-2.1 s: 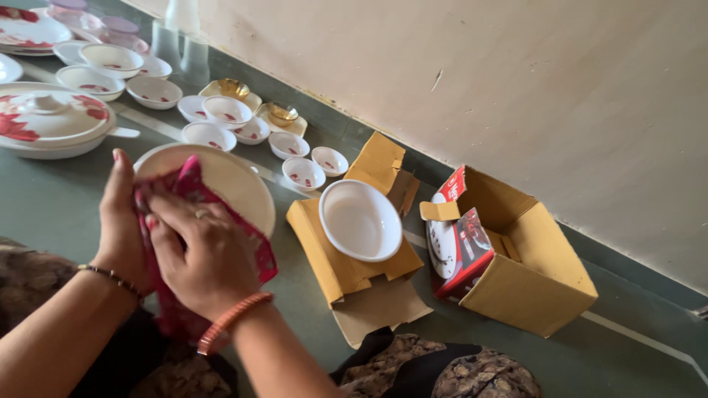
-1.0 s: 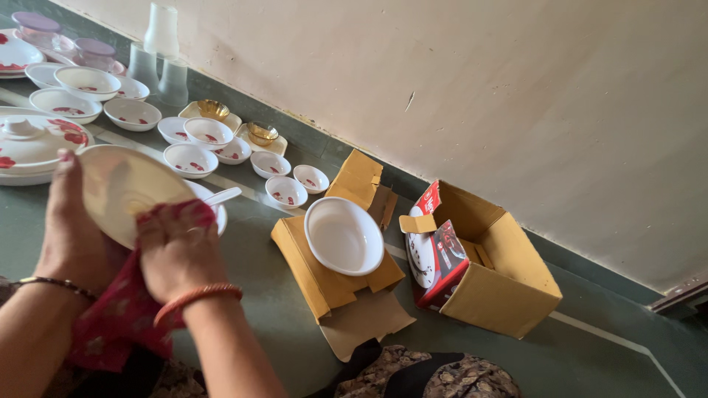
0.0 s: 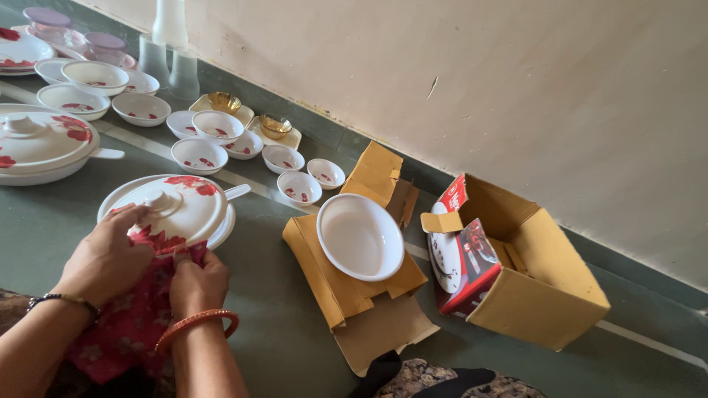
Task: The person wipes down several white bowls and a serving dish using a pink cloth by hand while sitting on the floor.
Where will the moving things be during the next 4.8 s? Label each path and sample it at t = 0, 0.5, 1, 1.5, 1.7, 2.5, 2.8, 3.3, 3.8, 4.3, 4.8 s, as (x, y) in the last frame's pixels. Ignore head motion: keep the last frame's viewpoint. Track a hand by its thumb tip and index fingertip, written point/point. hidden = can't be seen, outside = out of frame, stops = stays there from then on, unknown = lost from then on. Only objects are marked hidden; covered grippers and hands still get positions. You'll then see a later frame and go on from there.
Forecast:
pink floral cloth: (131, 315) (140, 327) (181, 305) (170, 326) (168, 329) (166, 335) (165, 335) (164, 335) (158, 327) (130, 303) (124, 301)
white lid with red flowers: (168, 212) (170, 223) (167, 222) (163, 221) (161, 220) (162, 217) (161, 218) (163, 217) (158, 208) (149, 197) (147, 190)
white serving dish with spoon: (164, 218) (164, 218) (164, 218) (164, 218) (164, 218) (164, 218) (164, 218) (164, 218) (163, 212) (141, 199) (135, 194)
left hand: (141, 248)/(142, 209) (158, 252)/(155, 223) (151, 264)/(175, 220) (172, 270)/(184, 230) (183, 269)/(181, 228) (182, 275)/(192, 230) (182, 277)/(193, 230) (185, 276)/(199, 231) (167, 275)/(186, 238) (133, 262)/(170, 223) (128, 254)/(153, 218)
right hand: (181, 245)/(176, 246) (192, 246)/(189, 255) (206, 244)/(229, 233) (193, 260)/(211, 232) (190, 263)/(206, 235) (194, 263)/(217, 235) (195, 262)/(216, 234) (191, 262)/(210, 238) (177, 259)/(203, 232) (148, 256)/(172, 222) (138, 247)/(160, 214)

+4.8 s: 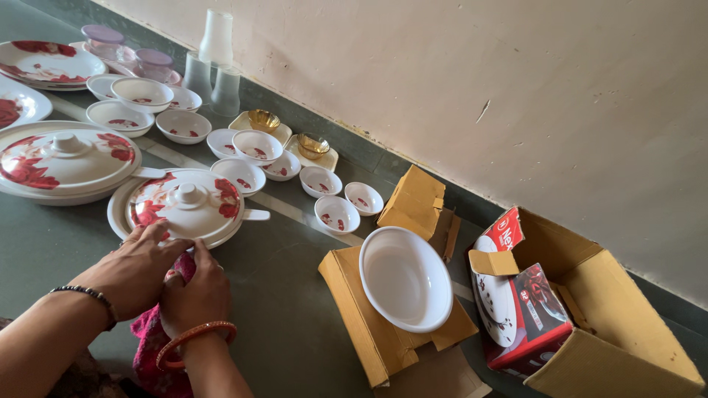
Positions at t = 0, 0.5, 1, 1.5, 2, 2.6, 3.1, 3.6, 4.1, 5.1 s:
pink floral cloth: (157, 332) (170, 334) (249, 313) (383, 298) (393, 292) (348, 263) (314, 271) (266, 277) (277, 274) (239, 284)
plain white bowl: (406, 279) (406, 279) (406, 279) (401, 284) (405, 285) (357, 254) (328, 271) (283, 268) (270, 285) (229, 257)
left hand: (164, 277)/(191, 239) (172, 270)/(192, 231) (232, 278)/(254, 225) (319, 322)/(335, 251) (319, 317)/(355, 277) (301, 223)/(313, 243) (282, 237)/(296, 252) (228, 247)/(261, 256) (214, 254)/(252, 258) (162, 227)/(211, 233)
right hand: (174, 274)/(198, 237) (182, 262)/(207, 229) (246, 247)/(259, 221) (342, 281)/(375, 247) (352, 306)/(362, 302) (324, 301)/(317, 284) (279, 306)/(274, 283) (234, 322)/(229, 296) (248, 272)/(269, 241) (216, 334)/(205, 297)

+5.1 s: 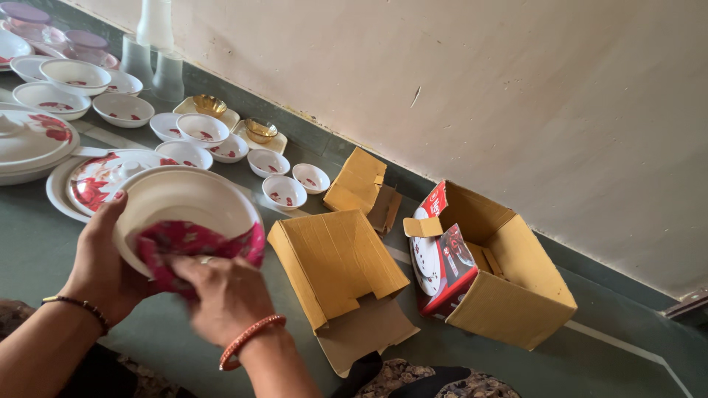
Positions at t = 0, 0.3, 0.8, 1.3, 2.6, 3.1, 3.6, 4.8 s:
pink floral cloth: (199, 247) (208, 236) (213, 239) (223, 244) (197, 253) (192, 251) (207, 245) (245, 283)
plain white bowl: (188, 223) (226, 230) (222, 227) (221, 215) (197, 218) (208, 224) (218, 218) (211, 248)
left hand: (121, 199)/(169, 205) (171, 213)/(210, 227) (175, 213)/(212, 226) (183, 216)/(212, 231) (142, 199)/(193, 212) (162, 206)/(201, 227) (163, 202)/(198, 205) (177, 199)/(191, 203)
right hand: (180, 289)/(168, 258) (183, 266)/(181, 247) (195, 266)/(185, 249) (202, 264)/(196, 249) (194, 279)/(178, 262) (190, 282)/(185, 261) (168, 257)/(175, 242) (217, 210)/(237, 241)

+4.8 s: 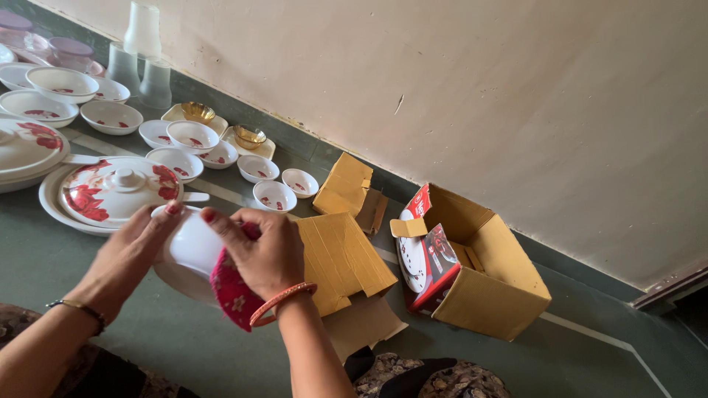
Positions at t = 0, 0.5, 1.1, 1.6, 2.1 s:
pink floral cloth: (234, 285) (176, 206) (176, 209) (178, 235) (182, 258)
plain white bowl: (199, 252) (215, 238) (195, 234) (200, 234) (209, 237)
left hand: (164, 205)/(177, 208) (144, 219)/(156, 231) (99, 192)/(140, 202) (126, 198)/(159, 206) (159, 205)/(185, 221)
right hand: (205, 215)/(226, 245) (140, 253)/(142, 228) (148, 251)/(153, 231) (176, 253)/(167, 228) (200, 245)/(229, 216)

